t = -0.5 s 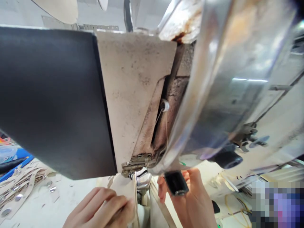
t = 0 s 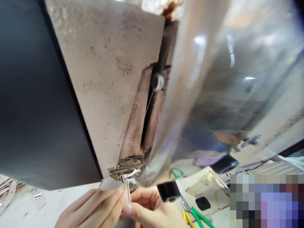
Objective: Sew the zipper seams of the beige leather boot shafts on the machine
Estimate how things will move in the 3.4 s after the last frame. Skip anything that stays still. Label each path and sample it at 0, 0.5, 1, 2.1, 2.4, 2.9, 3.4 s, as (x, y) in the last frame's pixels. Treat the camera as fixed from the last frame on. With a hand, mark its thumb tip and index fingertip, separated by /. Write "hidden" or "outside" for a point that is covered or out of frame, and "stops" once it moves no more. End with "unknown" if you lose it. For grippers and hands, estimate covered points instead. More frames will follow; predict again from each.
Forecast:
beige leather boot shaft: (124, 209) (121, 216) (119, 218) (120, 225) (119, 224) (125, 215) (128, 214)
right hand: (123, 210)/(121, 215) (128, 201)/(124, 207) (131, 199)/(123, 201) (132, 193)/(122, 189) (132, 194)/(122, 191) (136, 205)/(122, 195) (166, 175)/(155, 174)

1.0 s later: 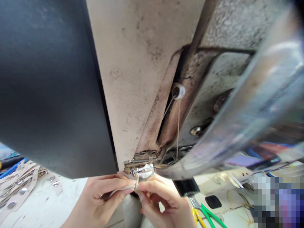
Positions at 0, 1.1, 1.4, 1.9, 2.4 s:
beige leather boot shaft: (131, 209) (132, 216) (132, 215) (137, 207) (139, 206)
left hand: (129, 187)/(141, 190) (124, 187)/(135, 182) (126, 191)/(133, 187) unknown
right hand: (142, 193)/(134, 194) (143, 187)/(133, 183) (143, 188)/(133, 185) (148, 199)/(133, 189) (177, 171)/(165, 170)

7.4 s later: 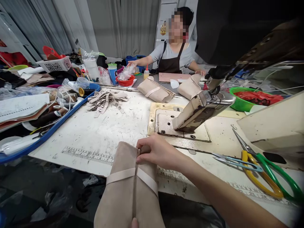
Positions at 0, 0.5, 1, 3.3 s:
beige leather boot shaft: (132, 190) (133, 176) (135, 172) (169, 173)
right hand: (137, 161)/(142, 157) (136, 159)/(138, 154) (144, 149)/(144, 150) (246, 176)/(221, 156)

